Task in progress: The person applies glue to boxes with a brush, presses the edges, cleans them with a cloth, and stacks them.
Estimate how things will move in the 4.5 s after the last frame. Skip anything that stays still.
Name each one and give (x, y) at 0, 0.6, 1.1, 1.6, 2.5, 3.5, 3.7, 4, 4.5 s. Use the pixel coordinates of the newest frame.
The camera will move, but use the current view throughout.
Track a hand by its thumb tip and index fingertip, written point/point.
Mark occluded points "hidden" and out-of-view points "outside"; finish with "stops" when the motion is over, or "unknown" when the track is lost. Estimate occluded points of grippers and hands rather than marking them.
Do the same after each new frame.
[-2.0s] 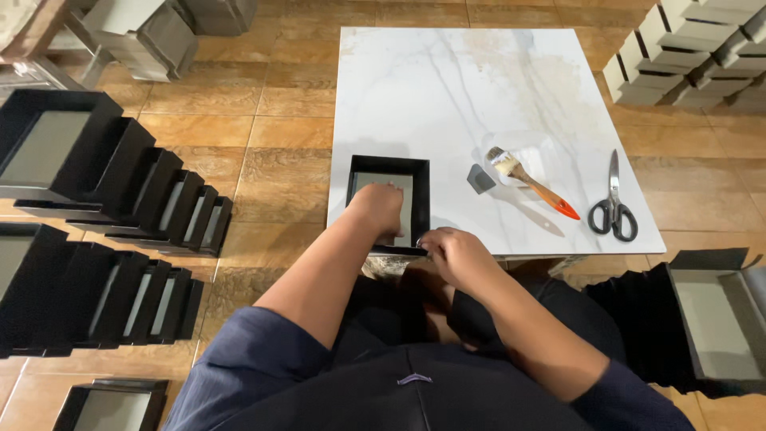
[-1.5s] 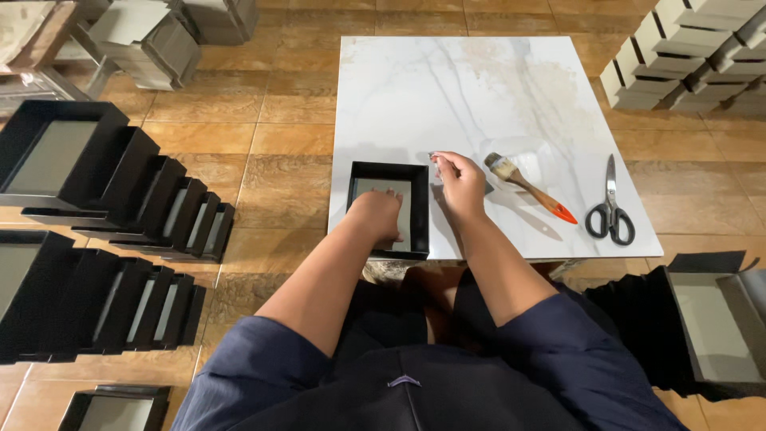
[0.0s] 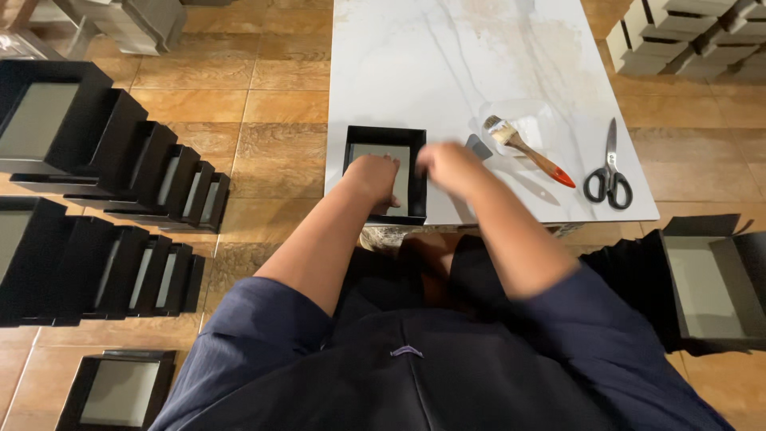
black cardboard box: (385, 175) (387, 179) (387, 179) (383, 175) (388, 148) stops
stained cloth rag: hidden (459, 249) (448, 281) (495, 210) hidden hidden hidden hidden hidden
left hand: (397, 208)/(394, 163) (469, 272)/(461, 221) (427, 282)/(430, 277) (351, 202)/(335, 193) (379, 194)/(339, 168) (379, 195)/(349, 165) (378, 197)/(348, 167) (378, 195)/(346, 165) (384, 195)/(347, 165)
right hand: (431, 165)/(418, 170) (460, 260)/(461, 257) (474, 270)/(484, 276) (503, 208)/(510, 206) (413, 197)/(403, 199) (407, 200)/(411, 194) (400, 206)/(400, 214) (402, 200)/(410, 198) (409, 183)/(407, 181)

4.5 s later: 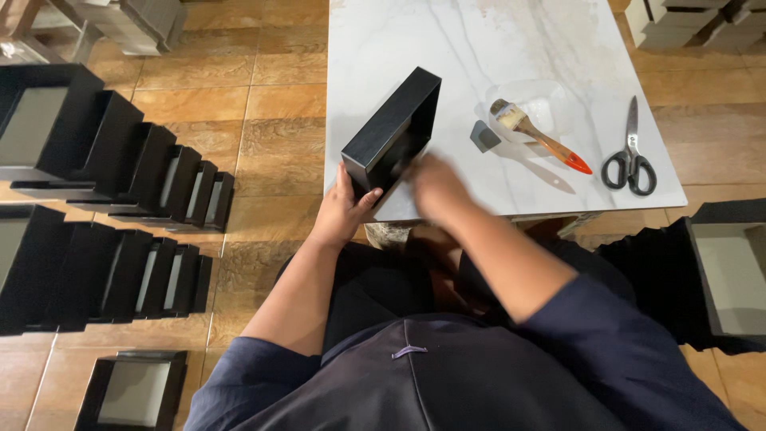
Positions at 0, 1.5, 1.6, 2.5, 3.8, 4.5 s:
right hand: (411, 173)/(410, 171) (383, 213)/(385, 217) (385, 201)/(388, 208) (376, 201)/(375, 191) (393, 215)/(396, 220) (383, 210)/(384, 214)

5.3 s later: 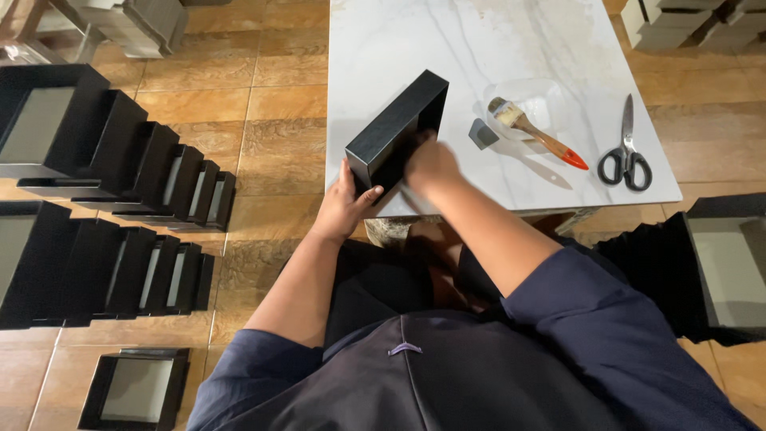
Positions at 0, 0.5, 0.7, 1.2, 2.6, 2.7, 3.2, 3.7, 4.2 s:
right hand: (409, 175)/(418, 167) (416, 159)/(430, 151) (410, 198)/(416, 189) (391, 205)/(390, 209) (392, 201)/(399, 212) (424, 163)/(424, 160) (427, 158)/(433, 163) (376, 210)/(379, 210) (404, 183)/(410, 175)

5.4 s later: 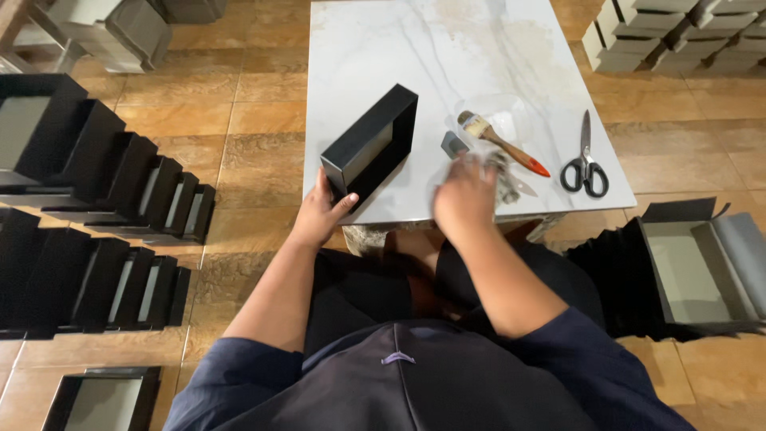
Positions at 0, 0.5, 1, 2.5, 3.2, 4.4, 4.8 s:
small gray plastic scraper: (454, 145) (384, 224) (395, 150) hidden hidden (402, 157) (403, 158)
right hand: (434, 192)/(448, 171) (385, 239)/(384, 232) (403, 162)/(406, 163) (399, 152)/(402, 160) (401, 146)/(409, 149) (395, 160)/(407, 172) (399, 162)/(406, 173)

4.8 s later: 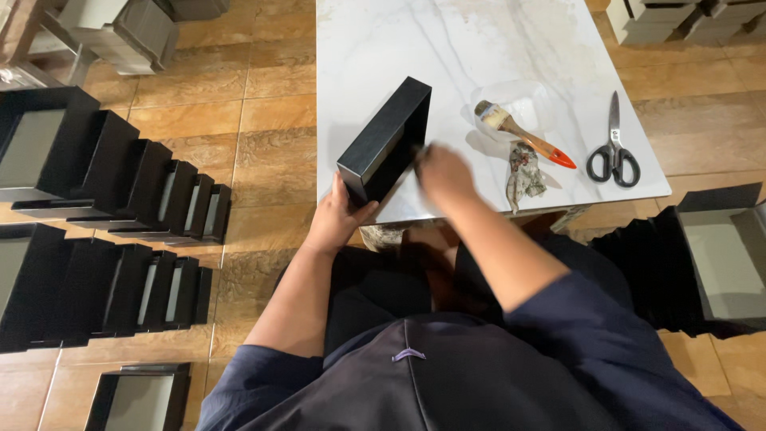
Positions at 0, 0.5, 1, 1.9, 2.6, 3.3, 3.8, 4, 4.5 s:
left hand: (377, 206)/(337, 170) (378, 205)/(338, 167) (364, 148)/(385, 128) (338, 165)/(359, 149) (331, 176)/(351, 157) (331, 181)/(355, 161) (330, 182)/(353, 162) (329, 182)/(351, 160) (360, 141)/(384, 127)
right hand: (415, 161)/(423, 170) (412, 152)/(420, 151) (405, 163)/(410, 163) (374, 196)/(379, 202) (403, 180)/(405, 181) (407, 168)/(410, 178) (387, 200)/(393, 204) (390, 197)/(394, 199) (394, 179)/(400, 176)

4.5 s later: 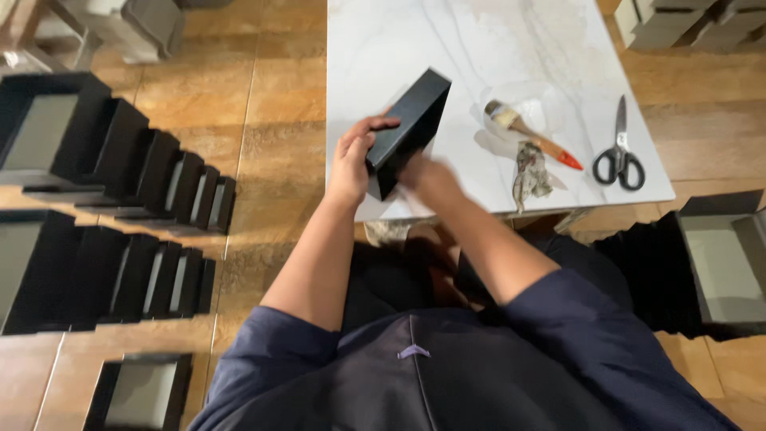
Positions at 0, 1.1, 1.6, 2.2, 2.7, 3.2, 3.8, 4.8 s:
black cardboard box: (408, 132) (404, 132) (404, 129) (406, 131) (405, 132) (398, 132) (381, 144) (380, 142)
left hand: (373, 137)/(396, 124) (370, 134)/(395, 121) (370, 134)/(394, 120) (371, 133)/(394, 121) (371, 134)/(394, 121) (359, 145)/(382, 130) (336, 181)/(358, 163) (335, 180)/(358, 161)
right hand: (401, 177)/(407, 174) (405, 166)/(417, 159) (432, 130)/(437, 134) (426, 146)/(428, 143) (413, 163)/(415, 160) (415, 170)/(413, 164) (393, 183)/(395, 186) (382, 198)/(391, 193)

